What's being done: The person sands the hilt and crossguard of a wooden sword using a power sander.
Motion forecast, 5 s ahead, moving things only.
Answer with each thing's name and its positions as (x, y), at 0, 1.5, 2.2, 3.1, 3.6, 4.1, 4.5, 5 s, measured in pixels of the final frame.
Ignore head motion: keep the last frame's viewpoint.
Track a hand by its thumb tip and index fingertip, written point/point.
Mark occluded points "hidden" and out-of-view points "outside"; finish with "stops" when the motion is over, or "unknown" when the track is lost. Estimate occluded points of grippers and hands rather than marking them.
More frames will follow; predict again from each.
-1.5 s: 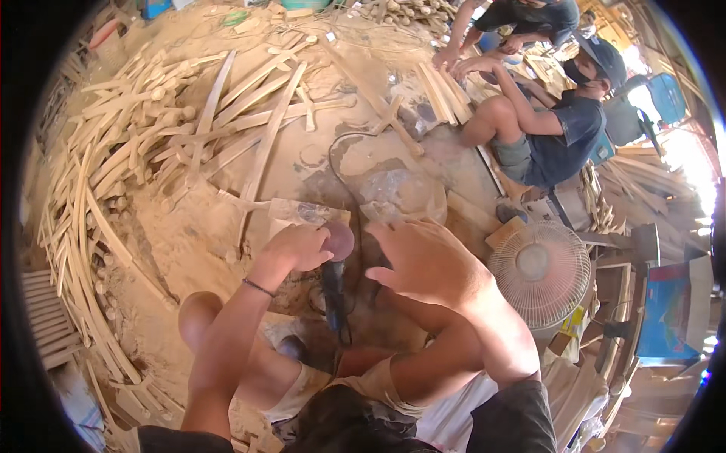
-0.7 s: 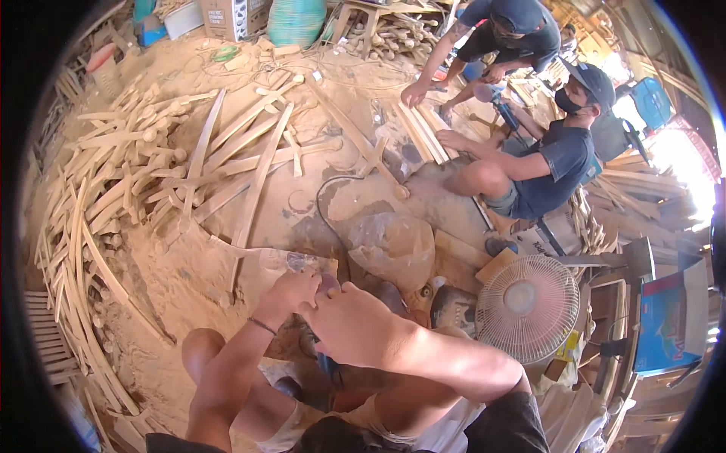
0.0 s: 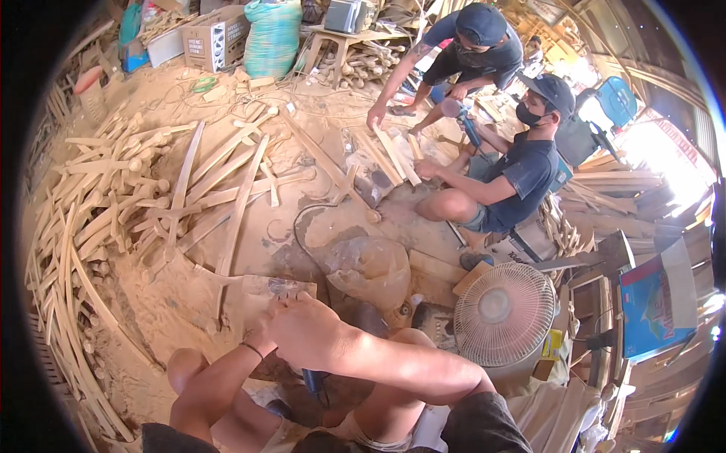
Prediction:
left hand: (294, 331)/(287, 310) (277, 306)/(258, 286) (276, 305)/(261, 282) (268, 307)/(258, 288) (269, 311)/(259, 287) stops
right hand: (288, 352)/(279, 325) (299, 355)/(289, 318) (288, 358)/(275, 318) (302, 365)/(300, 356) (304, 369)/(293, 334) (299, 367)/(291, 339) (299, 365)/(290, 334) (300, 372)/(290, 344)

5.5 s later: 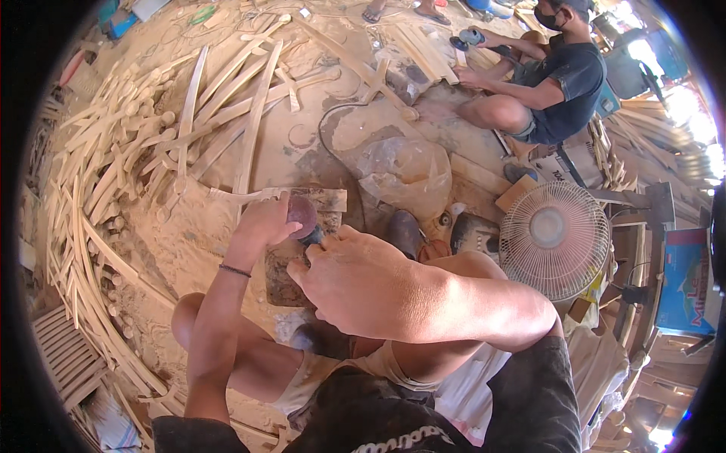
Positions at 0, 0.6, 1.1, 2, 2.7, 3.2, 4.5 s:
left hand: (298, 228)/(282, 196) (297, 228)/(282, 198) (315, 235)/(286, 199) (264, 152)/(265, 154) (164, 289)/(158, 285) unknown
right hand: (324, 306)/(313, 269) (329, 306)/(317, 268) (331, 307)/(318, 278) (353, 311)/(343, 288) (389, 302)/(378, 282) (344, 258)/(334, 252) (445, 165)/(450, 160)

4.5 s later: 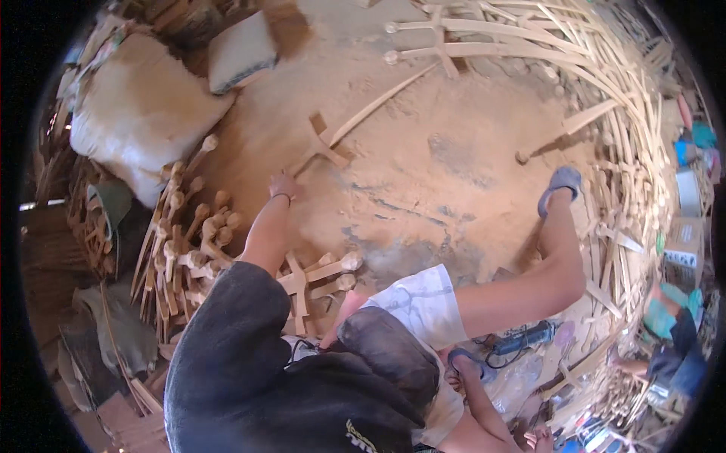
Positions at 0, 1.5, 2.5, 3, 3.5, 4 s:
wooden sword with crossguard: (346, 128) (416, 211) (583, 352) (543, 350) (530, 321) (526, 313)
left hand: (298, 190)/(288, 172) (389, 263)/(381, 272) (510, 381)/(494, 385) (501, 364)/(496, 366) (475, 342)/(471, 338) (464, 340)/(463, 337)
right hand: (538, 427)/(535, 428) (543, 416)/(550, 408) (536, 425)/(543, 417) (531, 431)/(536, 425) (532, 424)/(539, 418) (548, 415)/(556, 408)

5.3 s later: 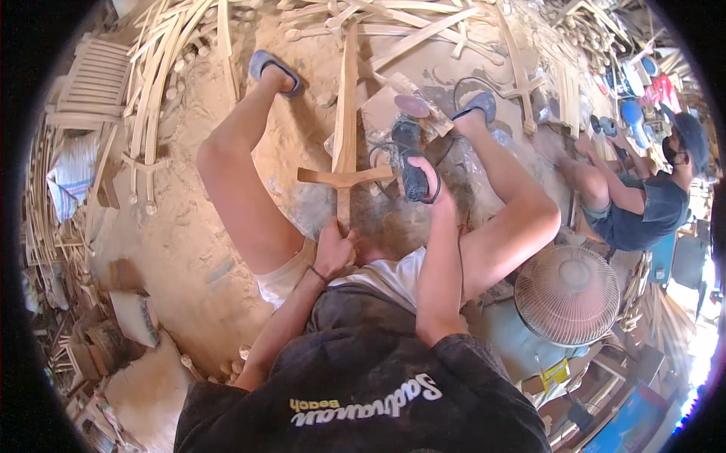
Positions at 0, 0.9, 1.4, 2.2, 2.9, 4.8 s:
blue angle grinder with sanding disc: (410, 147) (502, 212) (612, 260) (435, 182) (419, 182) (420, 182)
wooden sword with crossguard: (345, 142) (368, 137) (369, 122) (366, 130) (363, 130) (372, 136)
left hand: (355, 230)/(341, 228) (360, 234)/(351, 215) (365, 201)/(356, 194) (435, 246)/(416, 220) (363, 214)/(346, 203) (379, 222)/(366, 218)
right hand: (411, 156)/(395, 165) (512, 222)/(508, 191) (590, 247)/(614, 224) (423, 179)/(446, 162) (403, 165)/(434, 151) (404, 174)/(433, 155)

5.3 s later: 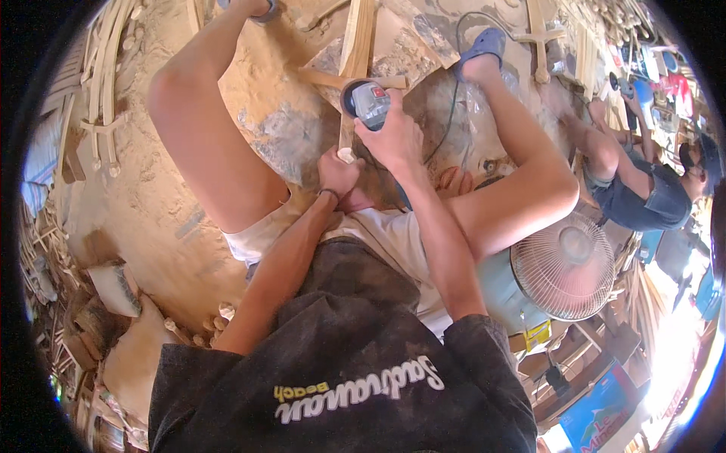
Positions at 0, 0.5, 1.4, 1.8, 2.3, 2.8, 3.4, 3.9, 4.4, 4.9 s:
blue angle grinder with sanding disc: (374, 116) (427, 119) (419, 116) (392, 111) (338, 96) (339, 90) (327, 84) (348, 90) (363, 102) (431, 114)
wooden sword with crossguard: (356, 62) (356, 63) (358, 62) (360, 57) (356, 46) (358, 39) (359, 33) (359, 36) (359, 48) (357, 59)
right hand: (361, 122)/(392, 96) (410, 107)/(447, 94) (402, 107)/(439, 95) (373, 109)/(408, 88) (321, 101)/(355, 72) (322, 95)/(354, 64) (308, 91)/(340, 58) (332, 92)/(365, 64) (347, 108)/(380, 78) (415, 104)/(452, 95)

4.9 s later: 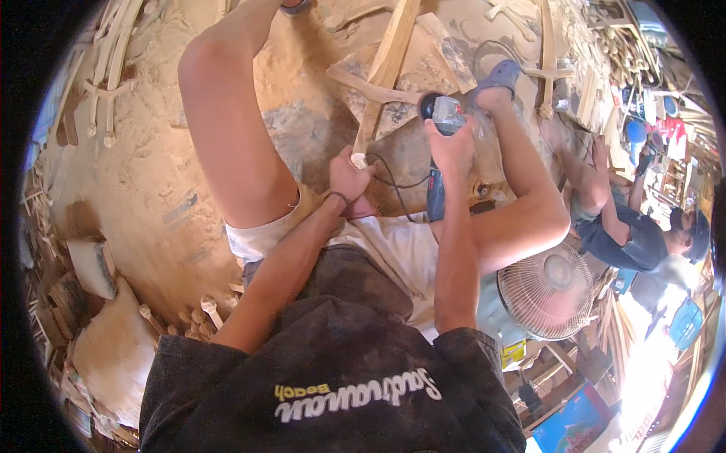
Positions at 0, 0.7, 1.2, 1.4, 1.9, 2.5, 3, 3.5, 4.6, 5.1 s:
blue angle grinder with sanding disc: (444, 136) (440, 136) (467, 152) (464, 145) (386, 122) (429, 135) (402, 128) (434, 140) (355, 95) (402, 122)
wooden sword with crossguard: (383, 70) (383, 67) (400, 69) (386, 70) (383, 68) (382, 76) (381, 75) (382, 75) (395, 58) (389, 68)
left hand: (374, 168)/(363, 156) (369, 168)/(356, 148) (353, 165)/(377, 144) (362, 168)/(357, 161) (363, 161)/(355, 157) (364, 163)/(356, 159) (363, 163)/(353, 157) (363, 162)/(353, 157) (369, 163)/(362, 156) (368, 162)/(361, 155)
right hand: (430, 124)/(466, 120) (429, 121)/(464, 121) (475, 117)/(504, 129) (457, 117)/(501, 113) (374, 129)/(403, 103) (415, 131)/(450, 118) (390, 133)/(421, 115) (423, 134)/(456, 125) (339, 100)/(372, 74) (386, 123)/(425, 105)

